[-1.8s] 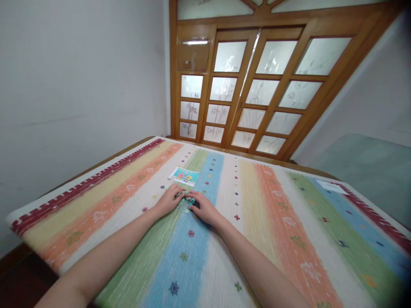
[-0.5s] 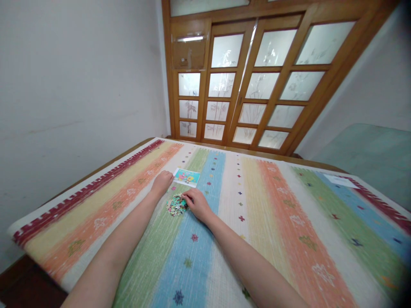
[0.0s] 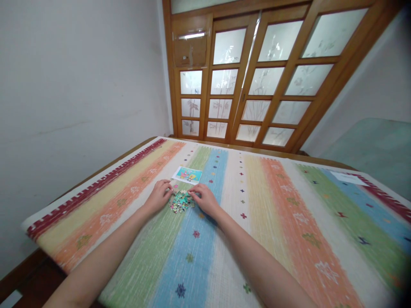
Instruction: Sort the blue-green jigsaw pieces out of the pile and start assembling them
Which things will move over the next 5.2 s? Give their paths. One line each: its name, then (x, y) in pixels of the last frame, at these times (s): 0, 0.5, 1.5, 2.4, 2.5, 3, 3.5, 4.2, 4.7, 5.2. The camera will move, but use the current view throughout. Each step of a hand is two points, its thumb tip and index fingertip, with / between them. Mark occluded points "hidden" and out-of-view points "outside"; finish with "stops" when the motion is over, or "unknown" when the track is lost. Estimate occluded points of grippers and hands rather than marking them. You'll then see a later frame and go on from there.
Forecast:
pile of jigsaw pieces: (181, 201) (182, 204) (181, 197) (180, 196) (180, 195) (174, 196) stops
left hand: (173, 190)/(173, 191) (185, 201)/(183, 199) (186, 209)/(181, 184) (186, 202)/(184, 188) (186, 200)/(184, 188) (236, 244)/(236, 221) (238, 250)/(238, 227) (236, 249)/(237, 228) unknown
right hand: (189, 194)/(188, 194) (184, 194)/(186, 197) (190, 186)/(186, 179) (257, 216)/(243, 216) (266, 228)/(249, 225) (260, 262)/(262, 235) stops

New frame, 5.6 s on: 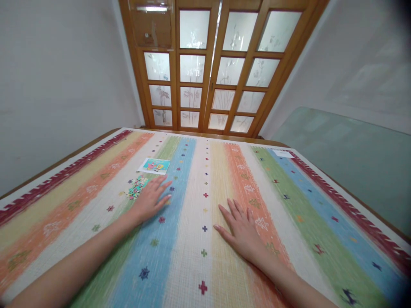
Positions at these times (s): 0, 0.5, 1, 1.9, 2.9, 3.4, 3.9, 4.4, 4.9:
cartoon reference picture card: (154, 166) (154, 166) (154, 166) (196, 169) (200, 175) stops
pile of jigsaw pieces: (138, 187) (144, 186) (166, 197) (181, 205) (204, 212) stops
left hand: (169, 197)/(171, 183) (149, 187)/(151, 178) (171, 203)/(175, 190) (185, 215)/(191, 199) (208, 216)/(213, 201) (196, 201)/(201, 197) stops

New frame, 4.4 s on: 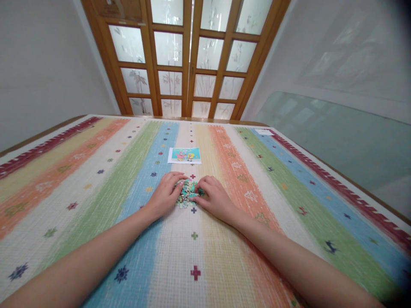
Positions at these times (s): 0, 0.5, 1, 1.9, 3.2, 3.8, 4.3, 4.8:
turquoise jigsaw piece: hidden (195, 192) (209, 176) (222, 168) (224, 163) (225, 164) (224, 166) (226, 170)
right hand: (192, 198)/(196, 193) (192, 190)/(197, 193) (210, 174)/(209, 173) (223, 169)/(222, 165) (225, 167)/(225, 169) (225, 167)/(226, 167) stops

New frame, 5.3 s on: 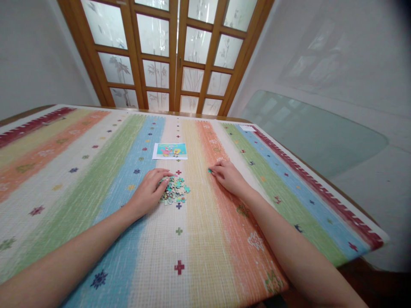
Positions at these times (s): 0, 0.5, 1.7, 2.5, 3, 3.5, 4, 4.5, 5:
pale green jigsaw piece: hidden hidden hidden hidden hidden hidden hidden (180, 193) (206, 167)
right hand: (213, 173)/(208, 171) (213, 174)/(209, 172) (183, 203)/(181, 199) (185, 204)/(184, 201) (178, 203)/(183, 201) (181, 199)/(183, 200) (183, 192)/(184, 195) (182, 193)/(182, 194) (209, 167)/(208, 170)

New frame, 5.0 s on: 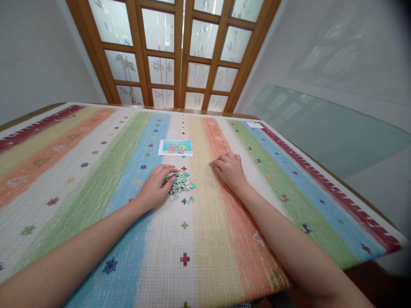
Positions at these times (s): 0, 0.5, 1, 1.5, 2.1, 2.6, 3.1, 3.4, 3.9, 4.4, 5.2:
blue-green jigsaw piece: hidden hidden hidden hidden (185, 193) (192, 179) (216, 162) stops
left hand: (175, 177)/(179, 173) (175, 177)/(179, 173) (174, 177)/(179, 172) (174, 178)/(179, 173) (174, 177)/(180, 172) (175, 177)/(180, 173) (174, 177)/(179, 173) (175, 176)/(179, 173) (170, 173)/(176, 170) (166, 171)/(170, 168) (166, 173)/(170, 168)
right hand: (215, 164)/(213, 167) (212, 168)/(208, 167) (184, 194)/(182, 188) (183, 195)/(182, 191) (185, 196)/(186, 193) (193, 178)/(195, 179) (218, 160)/(222, 164) (218, 162)/(222, 165) (219, 161)/(223, 165) (222, 158)/(222, 160) (220, 159)/(220, 162)

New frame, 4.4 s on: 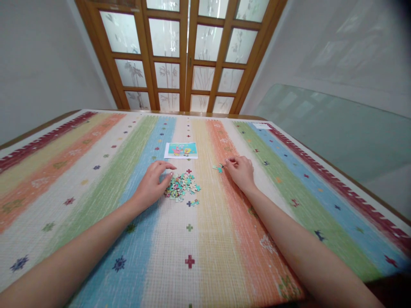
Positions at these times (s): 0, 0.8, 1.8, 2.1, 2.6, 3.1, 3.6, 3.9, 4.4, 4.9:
blue-green jigsaw piece: hidden hidden hidden hidden hidden hidden hidden (175, 179) (176, 176) (187, 188)
left hand: (171, 174)/(175, 170) (172, 175)/(176, 171) (172, 179)/(173, 175) (172, 178)/(172, 176) (173, 176)/(172, 176) (176, 182)/(174, 177) (175, 180)/(173, 177) (176, 181)/(174, 177) (176, 180)/(175, 175) (184, 192)/(184, 184)
right hand: (227, 160)/(228, 163) (225, 162)/(225, 165) (224, 162)/(225, 166) (225, 162)/(225, 165) (225, 162)/(224, 165) (224, 162)/(224, 166) (225, 162)/(224, 165) (225, 162)/(224, 165) (224, 161)/(224, 165) (190, 190)/(190, 191)

